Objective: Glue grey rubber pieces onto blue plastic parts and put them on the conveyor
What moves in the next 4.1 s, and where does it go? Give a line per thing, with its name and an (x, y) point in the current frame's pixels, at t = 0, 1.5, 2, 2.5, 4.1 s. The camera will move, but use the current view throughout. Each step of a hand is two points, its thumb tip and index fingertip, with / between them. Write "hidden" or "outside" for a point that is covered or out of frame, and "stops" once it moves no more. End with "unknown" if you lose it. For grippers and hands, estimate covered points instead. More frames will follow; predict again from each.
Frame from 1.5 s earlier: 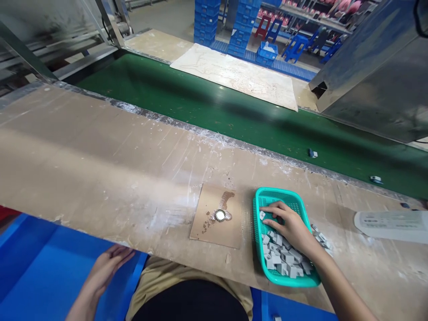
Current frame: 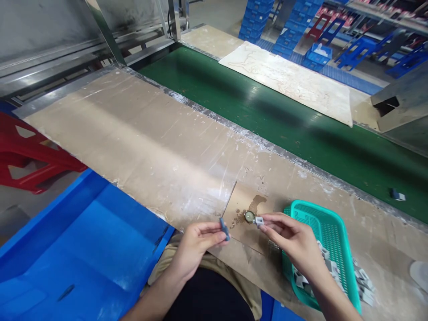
grey rubber piece: (259, 220) (379, 173) stops
small blue plastic part: (225, 229) (377, 170) stops
grey rubber piece: hidden hidden (310, 231) (288, 219) (244, 234)
left hand: (229, 235)/(226, 226) (166, 218)/(161, 215) unknown
right hand: (262, 226)/(259, 219) (319, 238)/(324, 250) (310, 232)/(305, 227) (297, 220)/(288, 221) (253, 247)/(256, 248)

